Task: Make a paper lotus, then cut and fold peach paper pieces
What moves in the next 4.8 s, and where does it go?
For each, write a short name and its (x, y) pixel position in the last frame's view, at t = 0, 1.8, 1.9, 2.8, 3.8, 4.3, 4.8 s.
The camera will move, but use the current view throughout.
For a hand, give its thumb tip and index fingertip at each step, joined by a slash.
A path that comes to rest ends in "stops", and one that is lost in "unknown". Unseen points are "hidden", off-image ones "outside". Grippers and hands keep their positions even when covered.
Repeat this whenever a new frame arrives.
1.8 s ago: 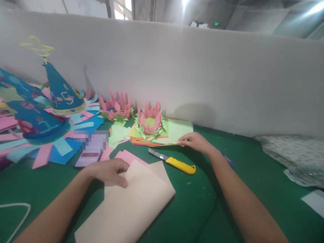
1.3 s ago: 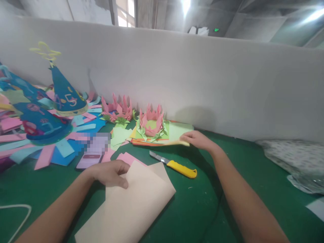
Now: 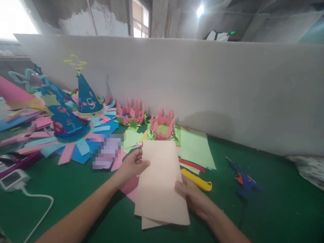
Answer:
folded peach paper: (161, 184) (150, 216) (150, 216) (158, 212) (166, 212) (169, 206) (159, 212)
small pink paper sheets: (130, 187) (148, 166) (150, 164) (197, 142) (199, 141) (200, 141) (202, 139)
stack of colored paper with light green top: (193, 148) (193, 148) (193, 148) (193, 148) (197, 142) (184, 145) (184, 147)
left hand: (153, 162)/(150, 156) (142, 169)/(147, 154) (146, 166)/(146, 145) (154, 193)/(158, 165) (155, 186)/(150, 188) (153, 190)/(147, 186) (150, 180)/(149, 180)
right hand: (176, 183)/(165, 173) (157, 173)/(157, 154) (162, 169)/(160, 155) (188, 161)/(189, 148) (210, 137)/(207, 137) (182, 149)/(177, 143) (185, 145)/(185, 146)

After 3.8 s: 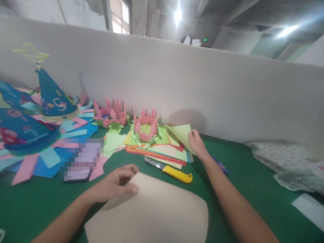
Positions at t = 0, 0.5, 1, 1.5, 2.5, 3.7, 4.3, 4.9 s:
folded peach paper: (149, 213) (152, 206) (141, 215) (134, 210) (139, 204) (140, 203) (139, 199) (137, 189)
stack of colored paper with light green top: (178, 138) (167, 143) (167, 145) (168, 140) (168, 139) (169, 144) stops
left hand: (138, 188)/(134, 191) (135, 193)/(130, 190) (132, 183)/(132, 184) (134, 165)/(130, 169) (134, 170)/(134, 163) (128, 162)/(128, 153) (136, 170)/(141, 167) (131, 168)/(135, 166)
right hand: (189, 133)/(187, 133) (165, 147)/(161, 142) (168, 143)/(168, 143) (168, 132)/(168, 134) (169, 130)/(169, 132) (154, 179)/(151, 176) (155, 177)/(149, 176) (151, 189)/(148, 171)

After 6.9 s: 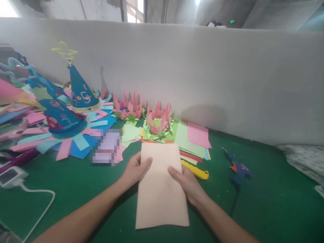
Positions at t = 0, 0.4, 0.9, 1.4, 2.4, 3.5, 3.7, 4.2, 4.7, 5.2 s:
folded peach paper: (161, 184) (161, 184) (161, 184) (161, 184) (145, 175) (149, 179) (149, 179) (149, 178) (147, 170) (146, 170)
yellow utility knife: (190, 168) (190, 168) (190, 168) (190, 168) (181, 164) (192, 156) stops
left hand: (155, 157)/(153, 156) (155, 157)/(153, 156) (154, 157)/(154, 156) (154, 156)/(155, 158) (139, 155)/(140, 139) (142, 158)/(146, 159) (141, 158)/(146, 159) (145, 164)/(143, 160) (143, 157)/(141, 153) (152, 163)/(160, 155)
right hand: (169, 166)/(164, 163) (169, 168)/(163, 164) (168, 168)/(164, 164) (168, 168)/(164, 163) (176, 165)/(174, 157) (163, 178)/(153, 170) (162, 179)/(153, 174) (163, 175)/(161, 175) (161, 175)/(159, 167) (160, 176)/(159, 167)

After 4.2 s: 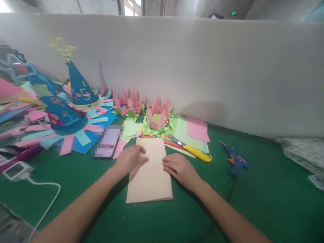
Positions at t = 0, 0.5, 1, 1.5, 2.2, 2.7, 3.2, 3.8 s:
folded peach paper: (150, 171) (148, 163) (147, 163) (147, 164) (146, 164) (146, 170) (146, 171) (146, 174)
left hand: (146, 158)/(144, 154) (144, 152)/(142, 148) (152, 156)/(160, 149) (159, 159)/(164, 155) (163, 163)/(164, 152) (164, 167)/(163, 154) (163, 162)/(158, 144) (164, 165)/(164, 152)
right hand: (163, 168)/(161, 167) (161, 167)/(159, 161) (161, 168)/(159, 161) (161, 169)/(159, 162) (168, 188)/(167, 187) (166, 184)/(172, 189) (165, 180)/(171, 187) (164, 180)/(172, 188)

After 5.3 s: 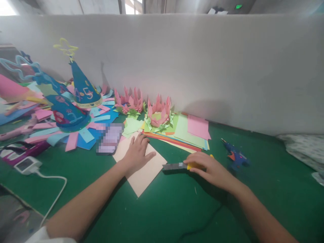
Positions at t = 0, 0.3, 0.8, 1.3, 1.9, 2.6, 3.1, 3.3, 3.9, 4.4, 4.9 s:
folded peach paper: (139, 164) (139, 164) (139, 163) (139, 164) (139, 164) (140, 164) (144, 167) (144, 167) (144, 169) (146, 173) (146, 173)
yellow utility knife: (188, 165) (190, 171) (182, 174) (182, 174) (182, 173) (182, 173) (182, 175) (182, 175) (183, 175) (181, 174) (178, 171)
left hand: (155, 152)/(150, 143) (155, 152)/(150, 146) (157, 159)/(164, 162) (156, 160)/(167, 156) (157, 159)/(151, 142) (158, 160)/(151, 143) (157, 153)/(153, 142) (156, 153)/(152, 141) (157, 155)/(153, 143) (162, 158)/(151, 141) (162, 159)/(151, 141)
right hand: (190, 167)/(184, 164) (191, 172)/(184, 169) (182, 178)/(175, 174) (182, 178)/(176, 174) (183, 176)/(178, 172) (184, 177)/(178, 174) (185, 178)/(178, 174) (185, 178)/(178, 174) (186, 178)/(179, 174) (184, 177)/(178, 175) (181, 174)/(176, 171)

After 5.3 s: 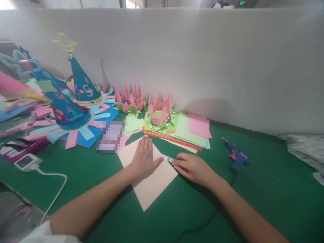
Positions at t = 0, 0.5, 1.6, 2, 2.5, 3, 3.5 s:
folded peach paper: (146, 171) (146, 171) (148, 180) (148, 180) (149, 178) (147, 175) (156, 172)
yellow utility knife: (173, 163) (168, 156) (163, 154) (162, 149) (190, 143) (194, 148) (194, 148)
left hand: (163, 157)/(151, 140) (162, 157)/(150, 139) (156, 154)/(150, 141) (155, 154)/(149, 140) (157, 152)/(156, 139) (154, 144)/(158, 144) (149, 137)/(151, 138)
right hand: (176, 165)/(172, 162) (168, 156)/(165, 155) (163, 154)/(160, 152) (163, 151)/(160, 148) (188, 143)/(188, 142) (168, 157)/(169, 152) (171, 153)/(171, 154)

